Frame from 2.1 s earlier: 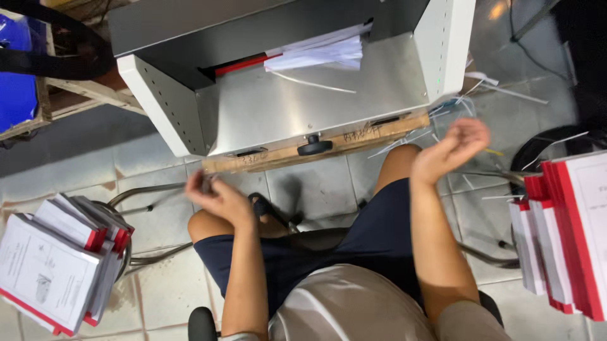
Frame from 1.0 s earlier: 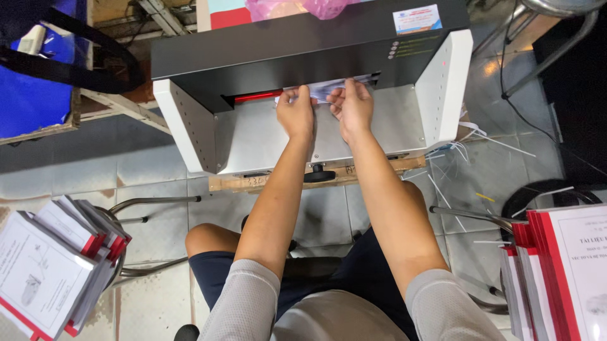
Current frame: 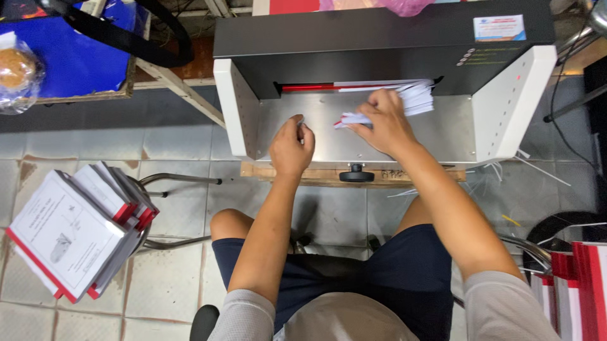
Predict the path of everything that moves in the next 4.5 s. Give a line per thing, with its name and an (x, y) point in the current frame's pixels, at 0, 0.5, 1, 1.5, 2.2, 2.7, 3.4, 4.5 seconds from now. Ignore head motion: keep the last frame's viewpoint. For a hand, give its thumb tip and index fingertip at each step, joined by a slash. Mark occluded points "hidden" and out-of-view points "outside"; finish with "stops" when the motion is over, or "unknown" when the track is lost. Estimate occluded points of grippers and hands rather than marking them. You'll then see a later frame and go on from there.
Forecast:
bunch of white paper trimmings: (394, 106) (412, 127) (403, 122) (404, 124) (528, 210) (517, 114) hidden hidden
white booklets with red spines: (375, 83) (375, 83) (375, 83) (375, 83) (375, 83) (375, 83) (385, 90) (375, 135)
left hand: (304, 127)/(302, 118) (307, 127)/(305, 121) (305, 127)/(304, 122) (305, 128)/(304, 122) (313, 124)/(314, 119) (317, 117)/(310, 114) (345, 91)/(324, 102) (320, 171)/(322, 175)
right hand: (348, 130)/(358, 114) (370, 151)/(377, 136) (354, 131)/(368, 88) (363, 145)/(374, 111) (522, 184)/(525, 191) (561, 84)/(585, 81) (421, 117)/(426, 110) (426, 178)/(426, 165)

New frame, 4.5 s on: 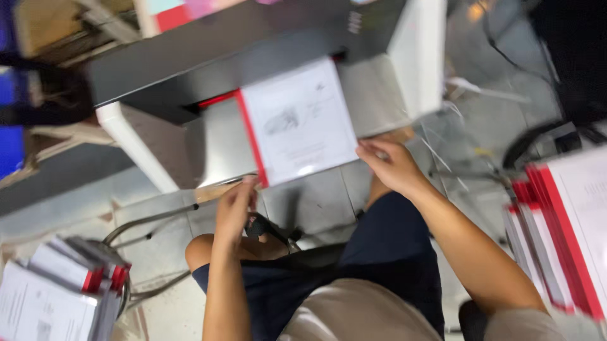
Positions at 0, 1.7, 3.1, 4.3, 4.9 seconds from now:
left hand: (253, 175)/(261, 177) (235, 223)/(231, 207) (206, 238)/(203, 228) (211, 231)/(215, 222) (214, 229)/(218, 220)

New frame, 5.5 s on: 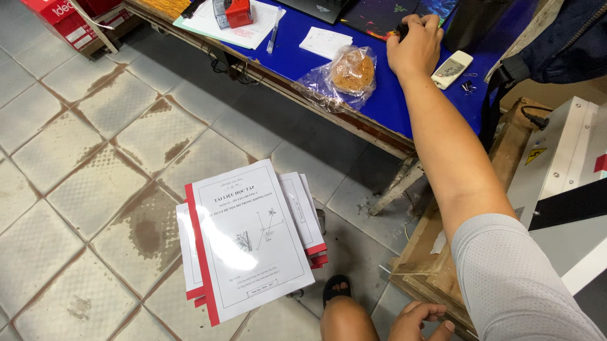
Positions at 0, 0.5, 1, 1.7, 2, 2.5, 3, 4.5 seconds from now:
white booklets with red spines: (249, 240) (249, 240) (243, 210) (255, 213) (393, 245) outside outside outside
black computer mouse: (406, 31) hidden hidden (441, 76) hidden hidden hidden hidden
left hand: (450, 326)/(441, 312) (438, 331)/(432, 316) (210, 271)/(198, 262) (235, 254)/(235, 255) outside/(361, 334) outside outside/(573, 326) outside/(595, 272)
right hand: (396, 40)/(404, 24) (408, 43)/(426, 14) (287, 243)/(299, 226) (305, 249)/(304, 230) outside outside outside outside

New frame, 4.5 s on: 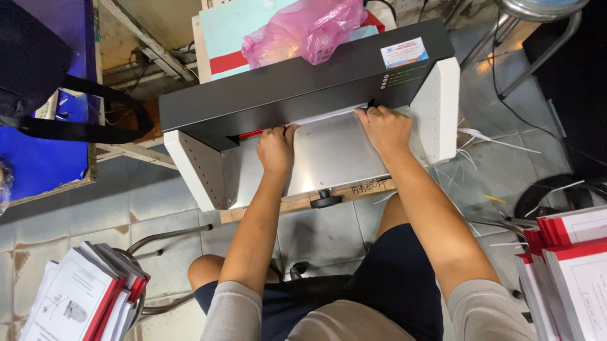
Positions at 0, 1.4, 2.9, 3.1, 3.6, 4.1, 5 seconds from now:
left hand: (296, 127)/(285, 132) (258, 219)/(207, 219) (250, 207)/(214, 206) (250, 207)/(214, 205) (250, 207)/(214, 205) (250, 208)/(214, 205) (255, 211)/(222, 207)
right hand: (357, 113)/(375, 122) (403, 183)/(466, 168) (392, 175)/(436, 158) (392, 175)/(438, 157) (392, 175)/(438, 156) (392, 175)/(439, 157) (388, 179)/(427, 154)

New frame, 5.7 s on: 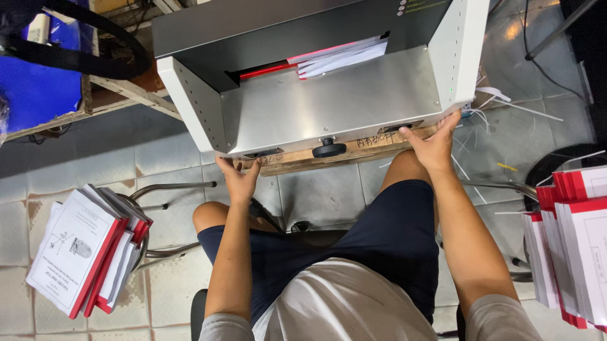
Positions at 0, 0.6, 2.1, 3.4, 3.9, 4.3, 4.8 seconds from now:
white booklets with red spines: (332, 49) (332, 49) (332, 49) (332, 49) (329, 56) (319, 57) (322, 70)
bunch of white paper trimmings: (341, 60) (341, 60) (356, 92) (559, 61) hidden hidden hidden
left hand: (259, 159)/(226, 148) (256, 161)/(222, 146) (319, 91)/(313, 73) (291, 73)/(274, 69) (287, 66)/(271, 74) (273, 66)/(265, 74) (284, 100)/(276, 91)
right hand: (402, 129)/(448, 100) (402, 130)/(449, 101) (328, 132)/(328, 99) (514, 50)/(526, 48) (519, 79)/(498, 85) (368, 71)/(377, 62) (356, 90)/(357, 72)

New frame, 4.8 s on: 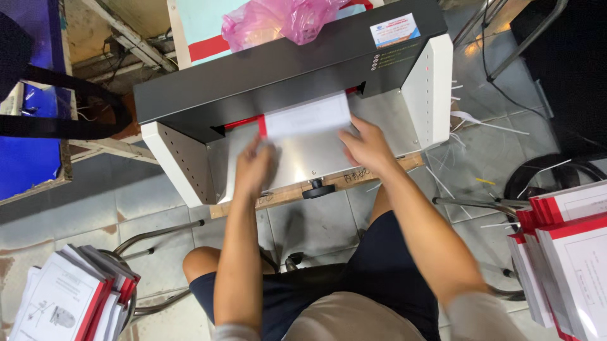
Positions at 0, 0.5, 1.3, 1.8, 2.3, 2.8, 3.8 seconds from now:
white booklets with red spines: (305, 116) (326, 169) outside outside hidden hidden hidden
white booklets with red spines: (57, 303) (57, 303) (57, 303) (57, 303) (57, 303) outside outside
left hand: (271, 147)/(263, 136) (290, 216)/(290, 210) outside (332, 307)/(330, 294) outside outside/(125, 328) outside
right hand: (341, 134)/(340, 115) (366, 199)/(360, 190) outside outside (179, 273)/(169, 263) (100, 285)/(118, 278) (160, 259)/(152, 233)

